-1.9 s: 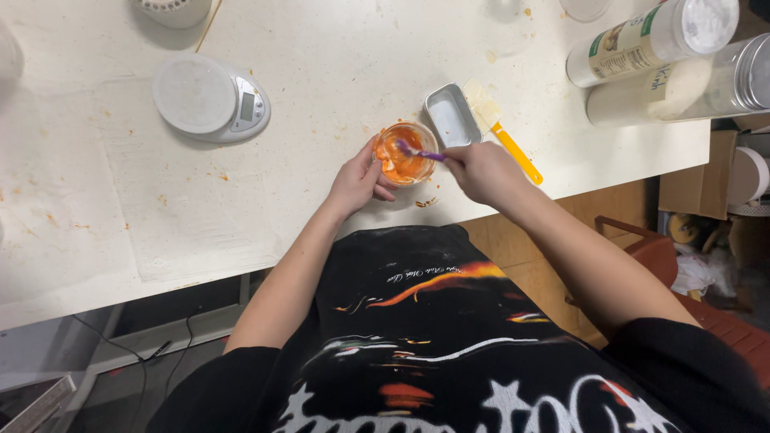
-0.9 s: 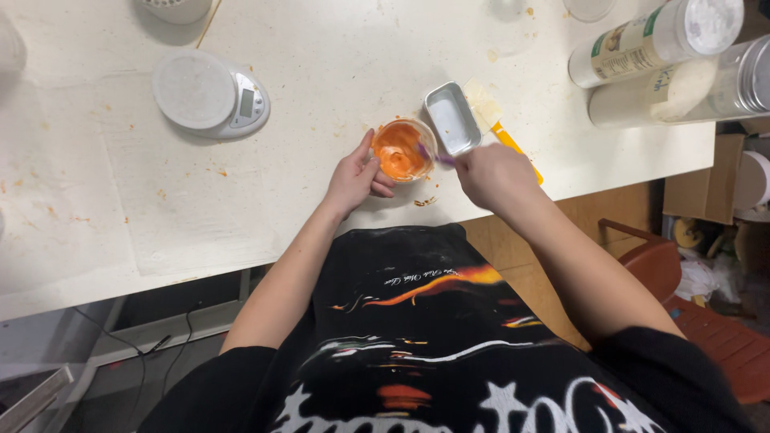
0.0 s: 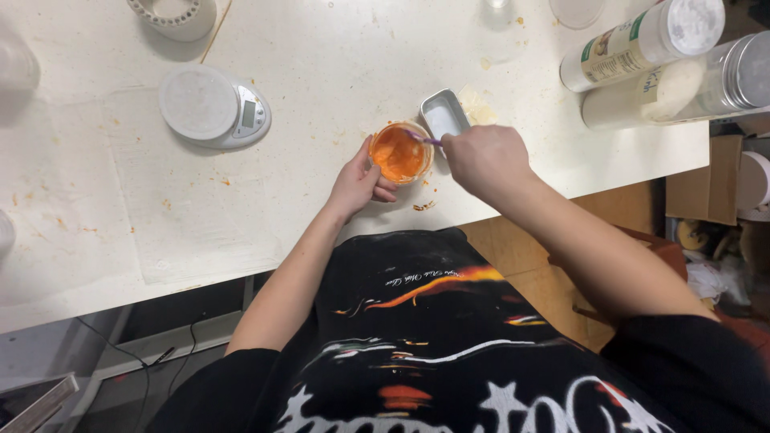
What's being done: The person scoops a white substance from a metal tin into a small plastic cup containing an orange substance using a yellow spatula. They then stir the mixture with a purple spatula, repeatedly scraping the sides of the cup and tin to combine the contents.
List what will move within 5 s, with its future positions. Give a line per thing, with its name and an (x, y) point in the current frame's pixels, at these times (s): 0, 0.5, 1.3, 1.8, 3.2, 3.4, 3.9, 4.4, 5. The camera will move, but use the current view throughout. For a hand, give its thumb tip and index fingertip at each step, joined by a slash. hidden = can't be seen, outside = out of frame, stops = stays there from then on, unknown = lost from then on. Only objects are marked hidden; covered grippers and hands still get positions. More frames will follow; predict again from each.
purple spatula: (430, 141) (420, 170) (422, 151) (437, 172) (444, 164) (444, 171) (486, 182) (441, 173) (446, 164)
left hand: (382, 159)/(372, 126) (381, 159)/(379, 127) (381, 159)/(378, 124) (386, 160)/(373, 127) (387, 162)/(383, 130) stops
right hand: (456, 155)/(457, 160) (440, 172)/(441, 173) (441, 161)/(440, 164) (456, 176)/(462, 186) (479, 180)/(470, 180) (480, 186)/(469, 193) (524, 208)/(514, 207) (476, 205)/(467, 187) (475, 192)/(464, 181)

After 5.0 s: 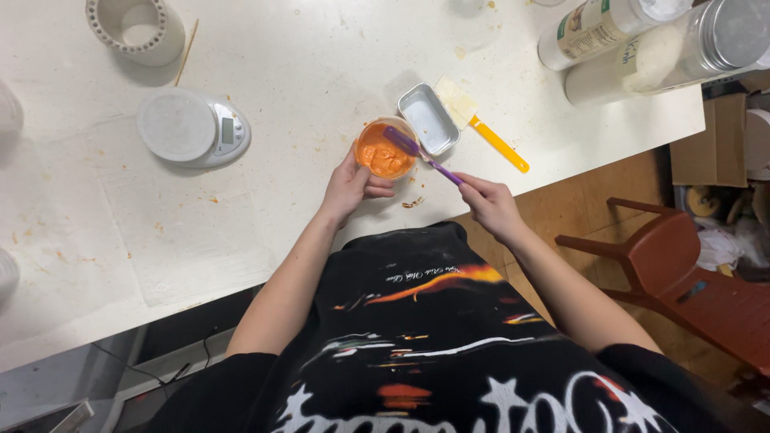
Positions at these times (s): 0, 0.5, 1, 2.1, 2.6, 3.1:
small plastic cup of orange mixture: (386, 148) (386, 152) (381, 151) (102, 198) hidden hidden
purple spatula: (430, 160) (475, 186) (442, 124) (436, 111) hidden hidden
left hand: (369, 165)/(367, 134) (367, 169)/(364, 136) (363, 170)/(362, 135) (112, 230)/(85, 219) outside outside
right hand: (460, 185)/(449, 175) (508, 209)/(498, 201) (466, 155)/(456, 143) (446, 114)/(443, 95) unknown

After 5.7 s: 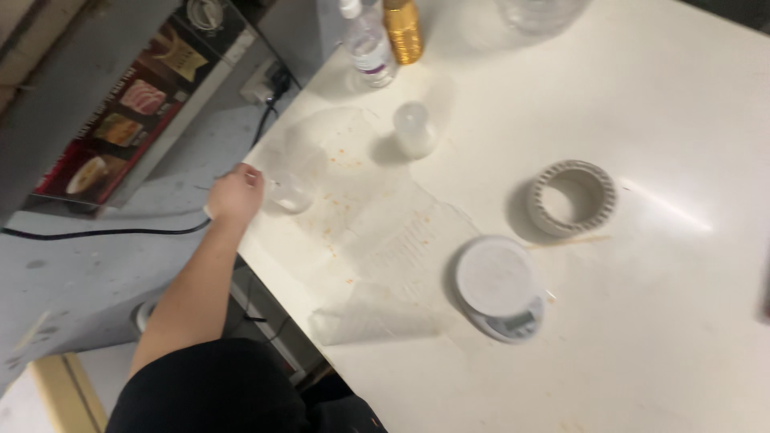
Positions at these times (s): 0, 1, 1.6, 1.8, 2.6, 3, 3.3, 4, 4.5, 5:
left hand: (260, 169)/(256, 169) outside outside outside outside outside outside outside outside outside
right hand: (619, 418)/(599, 410) outside outside outside outside outside outside outside outside outside

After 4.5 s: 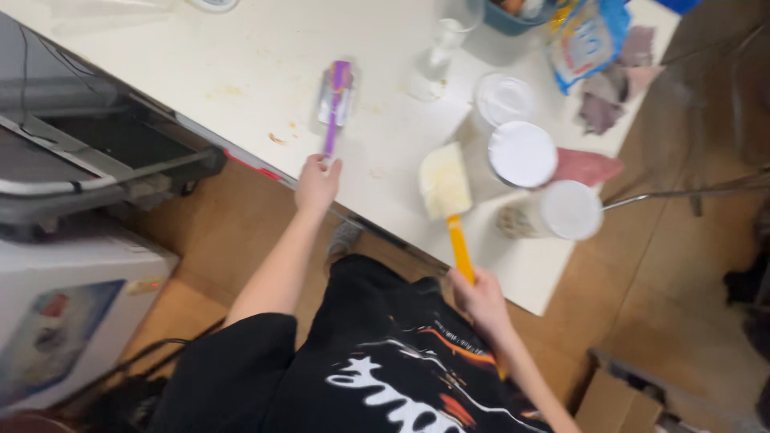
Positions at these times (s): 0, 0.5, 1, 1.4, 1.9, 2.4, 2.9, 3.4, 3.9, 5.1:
purple spatula: (334, 111) (334, 109) (305, 59) (417, 88) (452, 93) (425, 98) hidden hidden hidden hidden
yellow spatula with white head: (456, 229) (397, 85) (359, 95) (411, 181) (432, 241) (503, 339) outside outside outside outside
small rectangular metal tin: (337, 96) (337, 96) (345, 122) (396, 204) (413, 264) (470, 324) (648, 420) outside outside outside
left hand: (344, 158)/(325, 156) (328, 152)/(332, 162) (291, 116)/(297, 133) (379, 105)/(365, 121) (423, 107)/(413, 108) (393, 200)/(395, 210) (570, 333)/(563, 337) outside outside outside
right hand: (453, 275)/(453, 290) (365, 122)/(382, 135) (355, 130)/(365, 131) (404, 218)/(413, 223) (423, 281)/(428, 283) (477, 345)/(488, 355) (635, 428)/outside outside outside outside

